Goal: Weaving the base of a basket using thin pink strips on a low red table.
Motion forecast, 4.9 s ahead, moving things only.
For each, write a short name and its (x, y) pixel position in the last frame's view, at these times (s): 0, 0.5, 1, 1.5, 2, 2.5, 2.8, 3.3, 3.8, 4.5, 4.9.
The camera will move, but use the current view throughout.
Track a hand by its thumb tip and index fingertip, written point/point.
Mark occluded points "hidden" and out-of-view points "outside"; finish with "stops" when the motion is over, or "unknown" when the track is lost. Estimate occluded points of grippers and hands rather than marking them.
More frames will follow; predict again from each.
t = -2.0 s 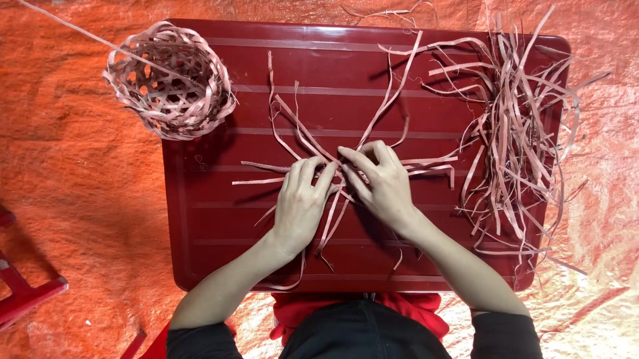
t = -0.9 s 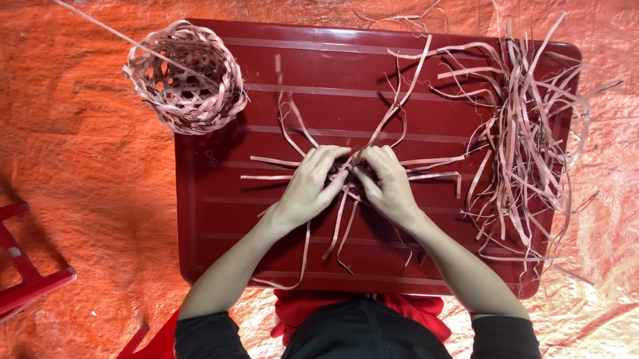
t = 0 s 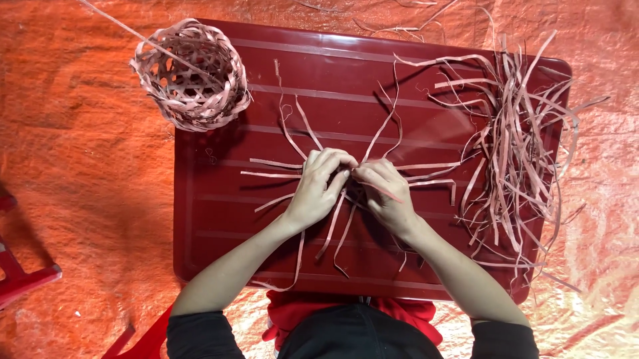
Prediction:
woven pink strip basket base: (349, 181) (350, 181) (358, 183) (351, 185) (352, 187) (352, 187) (351, 188) (351, 187) (347, 184) (349, 192) (359, 192)
left hand: (347, 173)/(357, 167) (349, 182)/(352, 180) (349, 182)/(356, 150) (337, 199)/(338, 166) (340, 197)/(340, 176) (335, 200)/(341, 173) (338, 193)/(344, 172) (333, 191)/(345, 172) (311, 179)/(326, 163) (319, 192)/(317, 188) (338, 210)/(333, 206)
right hand: (363, 177)/(351, 173) (352, 170)/(353, 159) (386, 182)/(384, 160) (368, 189)/(368, 168) (369, 187)/(366, 174) (370, 187)/(368, 174) (367, 191)/(362, 179) (371, 193)/(364, 186) (371, 195)/(369, 182) (386, 203)/(387, 204) (411, 187)/(404, 183)

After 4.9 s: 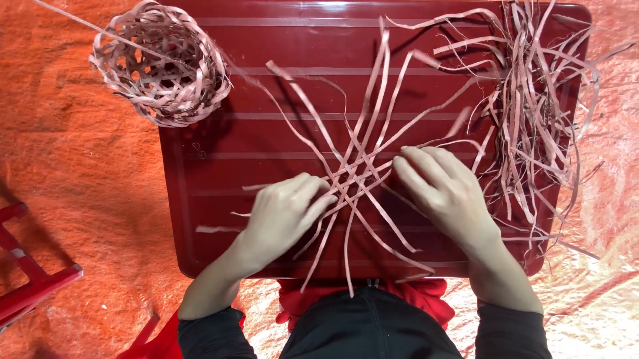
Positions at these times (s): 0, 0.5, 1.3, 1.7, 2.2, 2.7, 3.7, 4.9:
left hand: (332, 197)/(327, 192) (338, 193)/(332, 185) (345, 193)/(345, 179) (345, 189)/(344, 178) (348, 192)/(344, 177) (347, 189)/(343, 179) (346, 187)/(352, 165) (346, 183)/(348, 169)
right hand: (408, 166)/(401, 162) (398, 169)/(393, 166) (388, 179)/(392, 179) (386, 186)/(385, 178) (377, 181)/(367, 173) (370, 183)/(370, 179) (372, 183)/(371, 161) (376, 180)/(371, 169)

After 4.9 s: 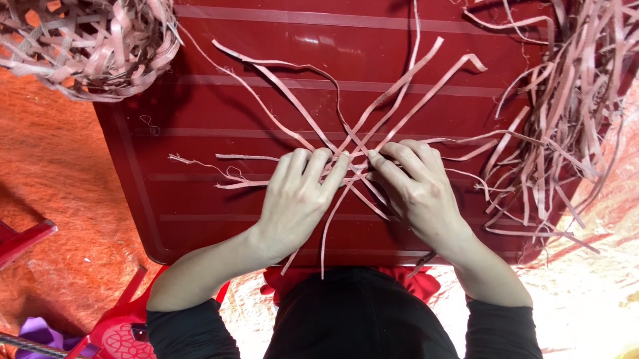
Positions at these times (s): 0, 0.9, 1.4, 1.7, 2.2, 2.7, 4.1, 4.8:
woven pink strip basket base: (353, 167) (368, 168) (363, 174) (369, 175) (366, 181) (356, 173) (354, 179) (353, 183)
single thin pink strip: hidden hidden outside outside (451, 153) (370, 148) (362, 144) (362, 142)
left hand: (339, 177)/(342, 160) (333, 172)/(361, 157) (344, 182)/(360, 160) (340, 187)/(361, 166) (346, 166)/(357, 131) (351, 159)/(348, 104) (370, 214)/(336, 222) (331, 144)/(297, 100)
right hand: (376, 174)/(371, 161) outside outside outside (462, 156)/(456, 141) (386, 157)/(377, 148) (377, 147)/(368, 143) (378, 147)/(369, 145)

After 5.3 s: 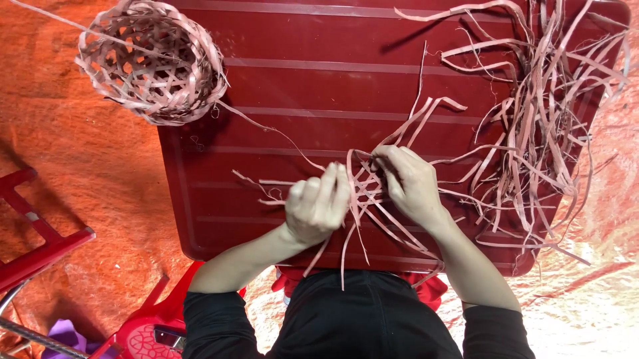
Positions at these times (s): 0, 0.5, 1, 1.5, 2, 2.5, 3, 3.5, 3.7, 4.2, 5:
woven pink strip basket base: (363, 187) (364, 188) (362, 189) (362, 191) (361, 194) (362, 193) (355, 183) (352, 181) (351, 183) (352, 180) (351, 175)
single thin pink strip: (370, 156) (367, 158) (369, 159) (366, 163) (365, 166) (367, 169) (367, 159) (365, 161) (363, 162) (363, 159) (361, 156)
left hand: (341, 172)/(343, 169) (350, 181)/(351, 178) (364, 199)/(359, 186) (342, 183)/(346, 168) (332, 172)/(337, 167) (346, 193)/(341, 187) (333, 181)/(333, 169) (332, 176)/(325, 168) (331, 174)/(326, 170) (325, 161)/(327, 161) (336, 173)/(331, 155)
right hand: (378, 159)/(372, 158) (378, 162)/(369, 157) (378, 161)/(370, 158) (382, 165)/(365, 160) (375, 167)/(365, 163) (371, 170)/(367, 164) (384, 171)/(377, 157) (405, 161)/(396, 160) (402, 163)/(392, 162) (395, 163)/(384, 161) (392, 159)/(380, 158)

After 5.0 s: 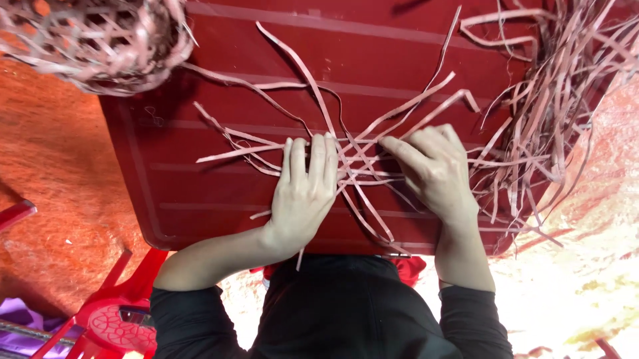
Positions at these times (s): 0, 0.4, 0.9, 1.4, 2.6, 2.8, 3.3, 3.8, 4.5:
woven pink strip basket base: (349, 163) (352, 160) (354, 162) (357, 166) (365, 183) (368, 185) (367, 181) stops
left hand: (333, 160)/(328, 138) (335, 153)/(343, 136) (337, 158)/(344, 144) (339, 166)/(347, 148) (345, 179)/(359, 168) (346, 180)/(357, 168) (351, 175)/(360, 165) (352, 180)/(358, 157) (349, 183)/(354, 163)
right hand: (398, 145)/(384, 143) (392, 145)/(379, 147) (391, 149)/(380, 146) (367, 163)/(371, 148) (380, 185)/(378, 172) (380, 184)/(380, 171) stops

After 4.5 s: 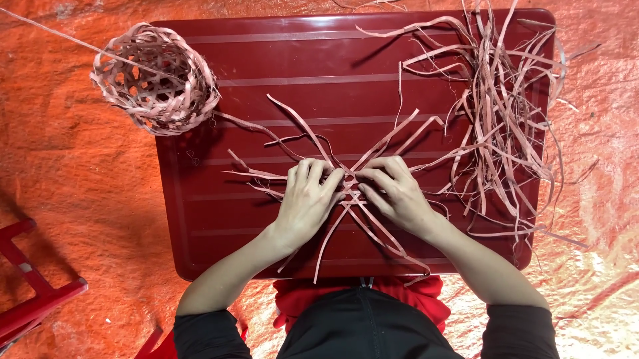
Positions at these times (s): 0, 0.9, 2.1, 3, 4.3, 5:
left hand: (341, 195)/(340, 175) (336, 202)/(341, 176) (337, 195)/(339, 176) (332, 182)/(345, 162) (346, 174)/(361, 154) (347, 183)/(335, 184)
right hand: (360, 183)/(358, 173) (352, 202)/(355, 174) (352, 195)/(354, 173) (354, 200)/(349, 168) (351, 185)/(346, 177) (359, 179)/(351, 180)

